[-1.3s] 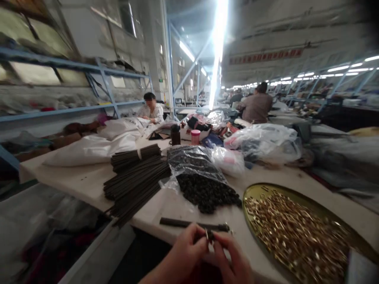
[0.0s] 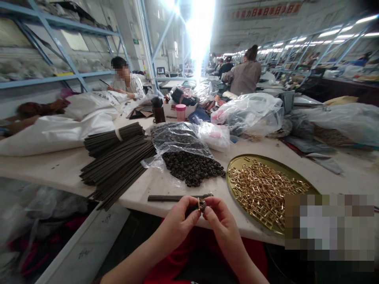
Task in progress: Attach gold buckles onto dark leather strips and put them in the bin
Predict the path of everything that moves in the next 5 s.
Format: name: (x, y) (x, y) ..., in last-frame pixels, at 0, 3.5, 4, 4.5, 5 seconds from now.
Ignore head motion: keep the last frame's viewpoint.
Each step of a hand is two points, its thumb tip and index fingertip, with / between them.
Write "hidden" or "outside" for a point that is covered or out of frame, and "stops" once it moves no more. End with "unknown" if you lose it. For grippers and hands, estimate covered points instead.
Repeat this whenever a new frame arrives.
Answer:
dark leather strip: (194, 207) hidden hidden hidden (182, 202)
gold buckle: (201, 205) hidden hidden hidden (185, 202)
right hand: (206, 207)/(204, 203) (207, 118)/(193, 123) (185, 101)/(180, 109) (179, 183)/(177, 183) (190, 198)/(188, 199)

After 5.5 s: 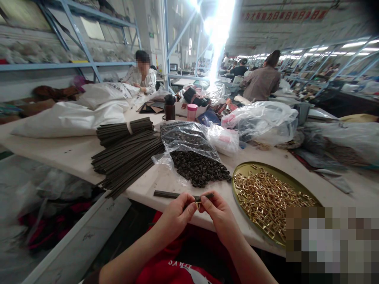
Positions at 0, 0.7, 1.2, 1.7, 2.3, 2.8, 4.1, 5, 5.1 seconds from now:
dark leather strip: (194, 201) (197, 201) (197, 201) (198, 202) (200, 198) (195, 205) (191, 214) (190, 217) (191, 218)
gold buckle: (198, 202) (195, 203) (193, 205) (194, 206) (195, 203) (198, 205) (191, 214) stops
left hand: (196, 204)/(196, 211) (194, 204)/(191, 210) (193, 204)/(191, 209) (194, 206)/(193, 211) (194, 207)/(194, 210) (195, 211)/(198, 210) (192, 208)/(188, 214) (191, 218)/(188, 222) (191, 218)/(187, 223)
right hand: (202, 197)/(201, 201) (200, 198)/(198, 198) (196, 202)/(196, 200) (198, 203)/(198, 201) (198, 200)/(198, 200) (203, 204)/(202, 203) (192, 218)/(190, 211) (195, 221)/(199, 220) (195, 221)/(199, 219)

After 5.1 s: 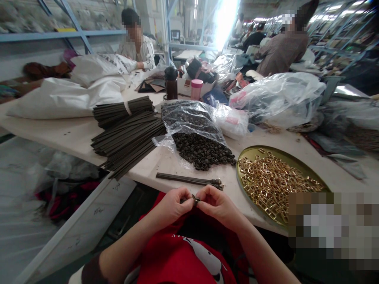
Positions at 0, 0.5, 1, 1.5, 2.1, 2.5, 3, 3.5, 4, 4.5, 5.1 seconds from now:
dark leather strip: (192, 200) (196, 200) (191, 197) (192, 197) (195, 196) (193, 191) (197, 177) (202, 183) (198, 174) (195, 179) (190, 186)
gold buckle: (195, 199) (195, 201) (192, 195) (193, 190) (196, 189) (193, 191) hidden hidden hidden hidden (196, 184)
small dark leather loop: hidden hidden hidden hidden hidden hidden hidden hidden (205, 175) (199, 179) (194, 185)
left hand: (193, 200)/(189, 204) (194, 200)/(191, 206) (192, 195)/(192, 202) (190, 195)/(196, 197) (195, 192)/(192, 194) (191, 193)/(196, 183) (188, 179)/(194, 178) (195, 182)/(195, 182) (198, 176)/(199, 177) (196, 178)/(197, 183) (191, 190)/(194, 182)
right hand: (197, 203)/(201, 201) (197, 202)/(202, 198) (198, 199)/(194, 198) (196, 204)/(191, 194) (202, 190)/(199, 188) (195, 185)/(197, 185) (199, 169)/(199, 171) (210, 166)/(206, 167) (210, 174)/(209, 181) (203, 178)/(203, 181) (202, 186)/(199, 185)

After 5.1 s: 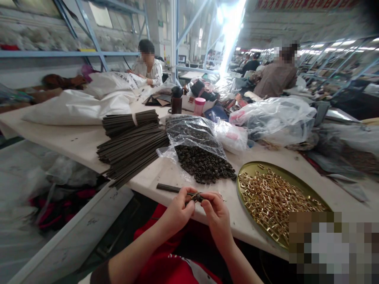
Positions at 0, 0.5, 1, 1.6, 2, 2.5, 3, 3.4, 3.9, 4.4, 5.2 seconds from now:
dark leather strip: (192, 198) (194, 210) (195, 209) (198, 212) (199, 212) (199, 216) (198, 213) (198, 212) (197, 213) (195, 218) (193, 214)
gold buckle: (198, 197) (199, 208) (203, 205) (204, 209) (205, 210) (205, 212) (203, 210) (202, 210) (201, 210) (201, 216) (197, 215)
small dark leather loop: (196, 197) (197, 212) (199, 207) (201, 213) (203, 213) (200, 216) (198, 214) (198, 214) hidden hidden (193, 213)
left hand: (193, 203)/(196, 195) (196, 214)/(200, 195) (197, 213)/(199, 190) (197, 215)/(202, 205) (199, 216)/(200, 213) (197, 216)/(200, 219) (199, 212)/(200, 214) (198, 213)/(200, 215) (198, 214)/(200, 215) (194, 220)/(197, 221) (194, 221)/(200, 215)
right hand: (204, 199)/(201, 198) (201, 209)/(195, 202) (201, 211)/(202, 204) (206, 211)/(205, 211) (207, 212)/(209, 210) (202, 215)/(203, 211) (203, 212)/(203, 204) (206, 209)/(204, 203) (199, 215)/(199, 207) (200, 220)/(197, 214) (199, 217)/(197, 216)

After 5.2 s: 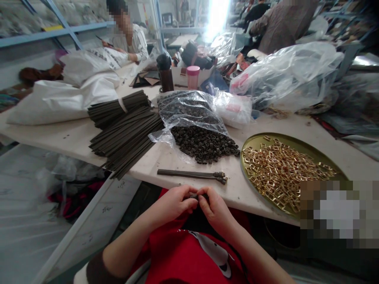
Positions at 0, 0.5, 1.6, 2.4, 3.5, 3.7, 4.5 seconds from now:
dark leather strip: (194, 196) (195, 198) (197, 206) (202, 184) (190, 175) (189, 176) (187, 171)
gold buckle: (198, 196) (202, 198) hidden (211, 186) (218, 173) stops
small dark leather loop: (193, 196) (194, 199) hidden (205, 184) (212, 174) stops
left hand: (194, 203)/(200, 197) (192, 204)/(199, 193) (197, 212)/(196, 217) (200, 186)/(196, 188) (138, 148)/(135, 148) (139, 150)/(136, 149) (184, 205)/(182, 207)
right hand: (200, 198)/(198, 198) (201, 201)/(196, 197) (205, 206)/(198, 200) (212, 188)/(210, 186) (214, 177)/(217, 168) (215, 178)/(217, 168) (221, 165)/(213, 165)

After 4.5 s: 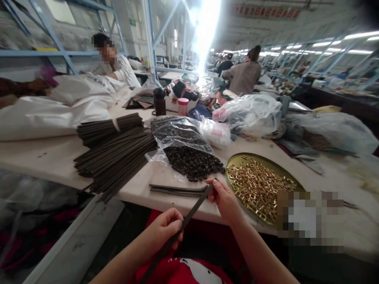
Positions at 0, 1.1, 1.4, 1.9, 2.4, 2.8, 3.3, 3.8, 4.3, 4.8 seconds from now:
dark leather strip: (181, 227) (204, 208) (180, 206) (182, 181) (182, 242) (185, 229) (191, 198) (194, 199) (200, 194) (184, 230)
left hand: (184, 221)/(181, 224) (204, 213)/(199, 216) (163, 211)/(157, 213) (186, 187)/(183, 190) (210, 211)/(207, 213) (205, 203)/(200, 208) (196, 198)/(191, 204) (198, 202)/(197, 202) (200, 194)/(202, 202) (198, 206)/(204, 203)
right hand: (214, 180)/(206, 181) (217, 195)/(219, 204) (238, 195)/(241, 204) (201, 230)/(199, 230) (207, 200)/(210, 211) (204, 195)/(205, 199) (209, 176)/(208, 178) (207, 177)/(204, 177) (208, 186)/(204, 184) (206, 189)/(203, 189)

